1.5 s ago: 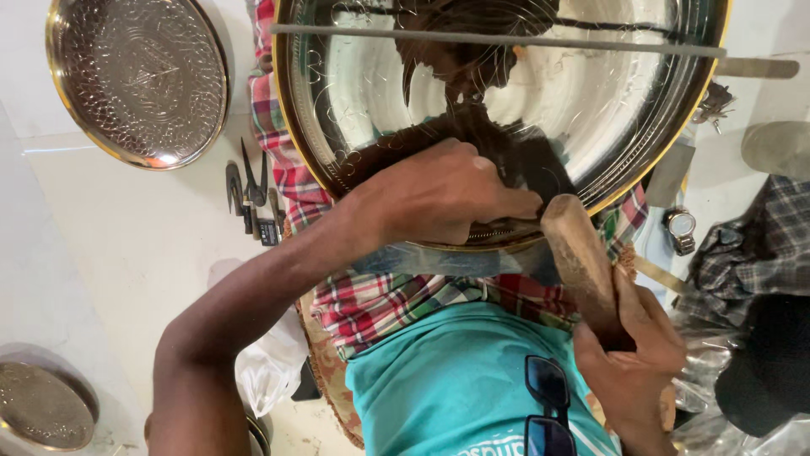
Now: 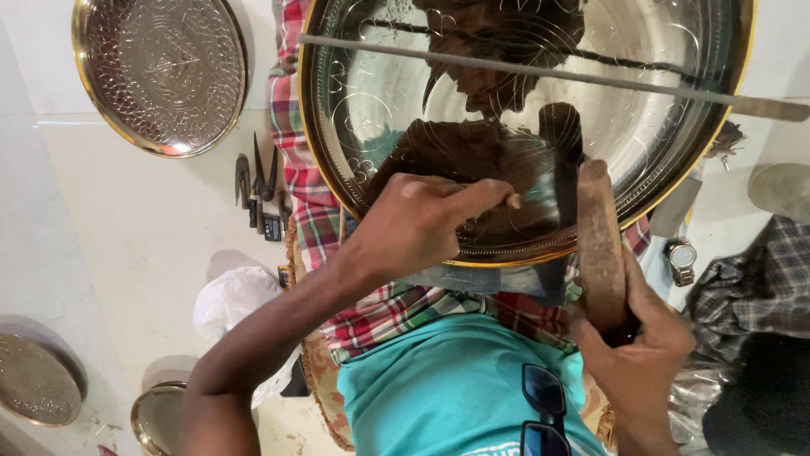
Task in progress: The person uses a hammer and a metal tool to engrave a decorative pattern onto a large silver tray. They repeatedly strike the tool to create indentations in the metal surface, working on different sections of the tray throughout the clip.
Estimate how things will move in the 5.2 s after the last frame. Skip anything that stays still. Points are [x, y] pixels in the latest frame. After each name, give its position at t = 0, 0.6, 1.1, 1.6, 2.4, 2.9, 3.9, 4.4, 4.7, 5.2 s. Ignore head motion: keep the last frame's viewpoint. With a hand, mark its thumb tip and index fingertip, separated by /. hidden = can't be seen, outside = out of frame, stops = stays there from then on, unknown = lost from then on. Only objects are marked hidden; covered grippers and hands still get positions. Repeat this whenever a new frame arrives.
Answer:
wooden mallet stick: [601, 251] [571, 290] [575, 231] [723, 115] [528, 198] [467, 170] [695, 138] [624, 287] [647, 275] [627, 299]
small metal engraving punch: [510, 203] [527, 233] [490, 220] [453, 208] [434, 239] [433, 225] [416, 216] [522, 196] [526, 204] [536, 223]
left hand: [449, 218]/[509, 186] [465, 219]/[527, 216] [455, 226]/[491, 192] [441, 237]/[451, 197] [444, 238]/[437, 220] [432, 228]/[435, 214] [425, 207]/[420, 196] [443, 197]/[521, 180] [458, 192]/[532, 183] [481, 193]/[541, 206]
right hand: [574, 309]/[619, 245] [566, 340]/[603, 301] [618, 284]/[631, 223] [648, 233]/[645, 120] [656, 220]/[540, 155] [600, 212]/[514, 132] [643, 226]/[655, 172] [577, 324]/[596, 303] [578, 318]/[641, 277] [562, 320]/[603, 287]

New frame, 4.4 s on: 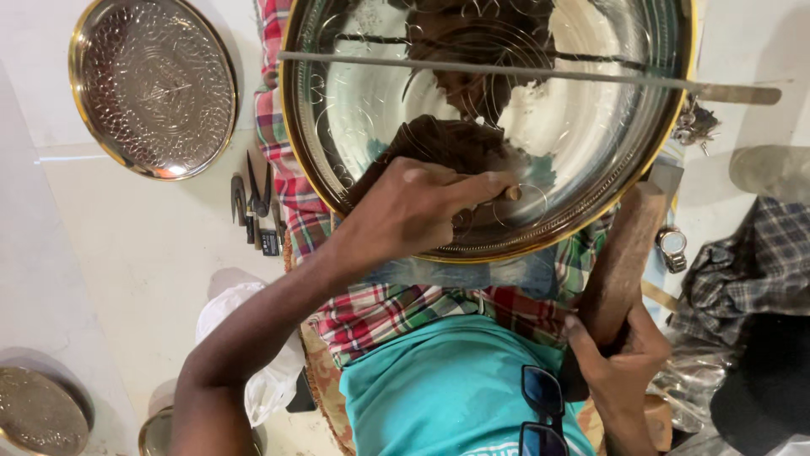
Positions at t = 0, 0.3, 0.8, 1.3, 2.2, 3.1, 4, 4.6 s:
wooden mallet stick: [618, 276] [635, 262] [620, 287] [603, 307] [578, 148] [556, 210] [719, 214] [652, 255]
small metal engraving punch: [510, 194] [513, 200] [524, 218] [515, 232] [453, 183] hidden [351, 167] [378, 200]
large gold-rimmed silver tray: [487, 79] [487, 79] [487, 79] [487, 79] [487, 79] [487, 79] [487, 79] [508, 66]
left hand: [433, 200]/[507, 178] [447, 194]/[517, 179] [469, 193]/[528, 201] [470, 206]/[518, 218] [439, 217]/[449, 177] [444, 220]/[469, 181] [351, 160]/[352, 148] [394, 189]/[388, 187]
right hand: [575, 316]/[592, 294] [573, 308]/[631, 264] [559, 312]/[595, 277] [565, 324]/[602, 296] [623, 247]/[603, 143] [614, 270]/[630, 199] [654, 205]/[712, 192] [580, 283]/[610, 255]

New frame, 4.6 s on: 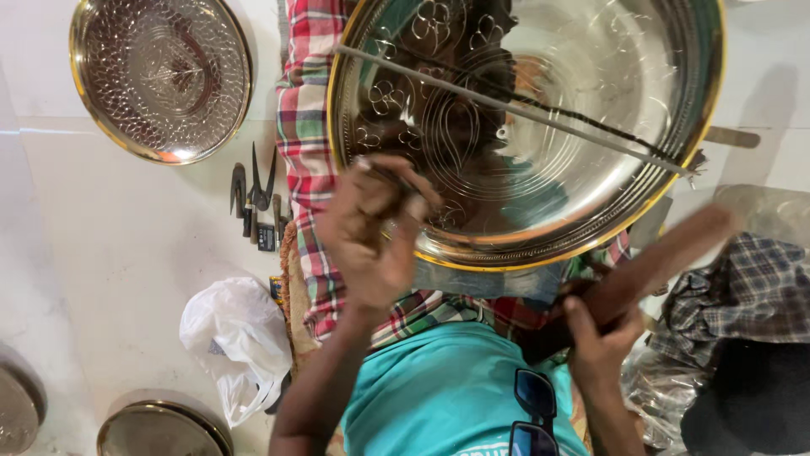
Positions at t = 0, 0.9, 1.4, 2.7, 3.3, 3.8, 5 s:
wooden mallet stick: [639, 276] [458, 179] [481, 210] [591, 268] [561, 232] [552, 212] [538, 157]
small metal engraving punch: [399, 203] [456, 234] [456, 249] [534, 243] [494, 237] [500, 223] [463, 214]
left hand: [415, 194]/[411, 190] [450, 254]/[454, 230] [458, 257]/[462, 231] [483, 244]/[533, 228] [474, 248]/[512, 216] [462, 250]/[505, 211] [445, 250]/[463, 208]
right hand: [571, 299]/[599, 274] [584, 247]/[515, 153] [603, 248]/[515, 184] [573, 336]/[611, 285] [603, 303]/[610, 239] [586, 293]/[598, 212] [588, 246]/[589, 146]

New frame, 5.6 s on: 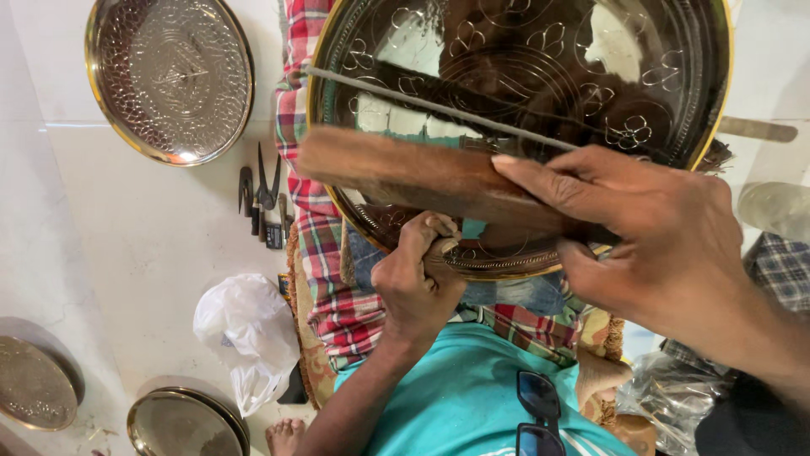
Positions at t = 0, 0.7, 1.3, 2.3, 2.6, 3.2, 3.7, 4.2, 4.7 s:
wooden mallet stick: [456, 185] [445, 175] [440, 184] [502, 186] [553, 220] [631, 283] [554, 220] [516, 161] [610, 191]
small metal engraving punch: [444, 239] [452, 236] [452, 237] [479, 226] [483, 232] [528, 238] [490, 221] [464, 200] [451, 153]
left hand: [433, 248]/[439, 222] [443, 254]/[452, 227] [439, 248]/[444, 215] [461, 254]/[483, 220] [462, 243]/[505, 209] [462, 226]/[530, 222] [462, 230]/[505, 204] [452, 232]/[463, 194] [461, 181]/[470, 148]
right hand: [585, 247]/[514, 168] [564, 236]/[508, 150] [579, 248]/[513, 171] [603, 257]/[572, 178] [603, 297]/[610, 224] [577, 318]/[624, 286] [591, 295]/[614, 230] [580, 243]/[567, 131] [564, 263]/[608, 201]

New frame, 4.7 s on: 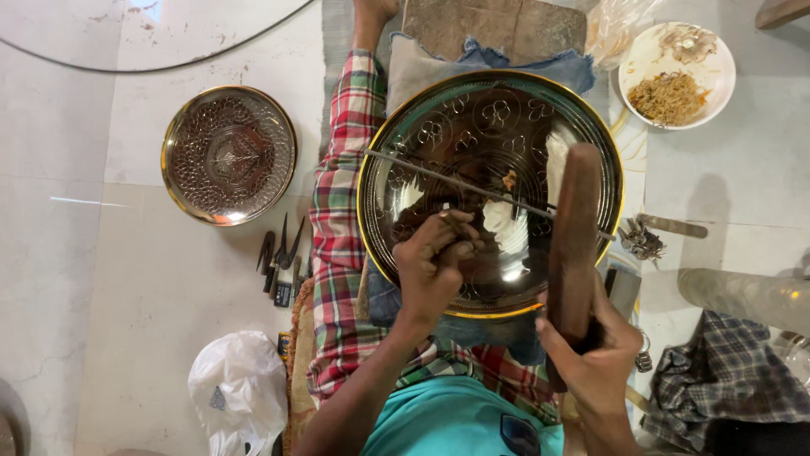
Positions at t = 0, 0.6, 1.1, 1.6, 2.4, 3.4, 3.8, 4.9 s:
wooden mallet stick: [573, 260] [487, 214] [498, 225] [597, 245] [580, 301] [503, 229] [500, 229] [590, 280]
small metal engraving punch: [451, 223] [461, 236] [468, 251] [503, 246] [477, 231] [460, 251] [460, 256] [503, 246]
left hand: [457, 246]/[465, 220] [452, 258]/[460, 224] [458, 263]/[471, 232] [478, 260]/[503, 241] [457, 238]/[480, 224] [452, 260]/[457, 231] [455, 261]/[455, 232] [469, 253]/[500, 239]
right hand: [542, 319]/[573, 267] [555, 279]/[537, 212] [565, 274]/[519, 202] [597, 308]/[630, 254] [553, 356]/[596, 305] [562, 272]/[497, 204] [555, 268]/[481, 197] [578, 325]/[621, 279]

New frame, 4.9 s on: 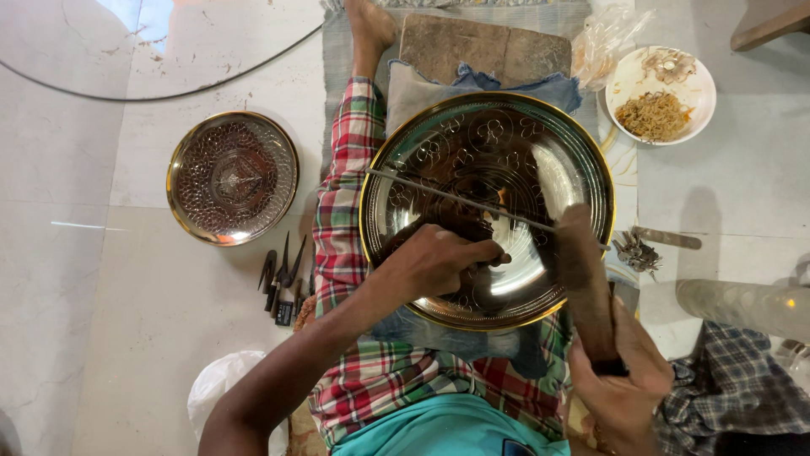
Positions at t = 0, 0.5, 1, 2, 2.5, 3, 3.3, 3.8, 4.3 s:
wooden mallet stick: [589, 291] [503, 229] [502, 242] [527, 264] [592, 347] [596, 285] [534, 246] [495, 248] [489, 225]
small metal engraving punch: [502, 260] [456, 250] [448, 273] [474, 268] [506, 285] [491, 252] [473, 250] [456, 275] [465, 257]
left hand: [469, 268]/[499, 253] [447, 274]/[456, 242] [446, 278]/[448, 251] [461, 269]/[493, 245] [471, 265]/[509, 274] [462, 270]/[488, 249] [453, 274]/[470, 248] [453, 284]/[457, 254] [453, 279]/[464, 246]
right hand: [580, 336]/[619, 290] [576, 292]/[540, 209] [574, 273]/[496, 227] [575, 325]/[569, 265] [552, 381]/[581, 338] [578, 341]/[613, 296] [583, 315]/[573, 243] [565, 300]/[503, 228] [552, 292]/[530, 217]

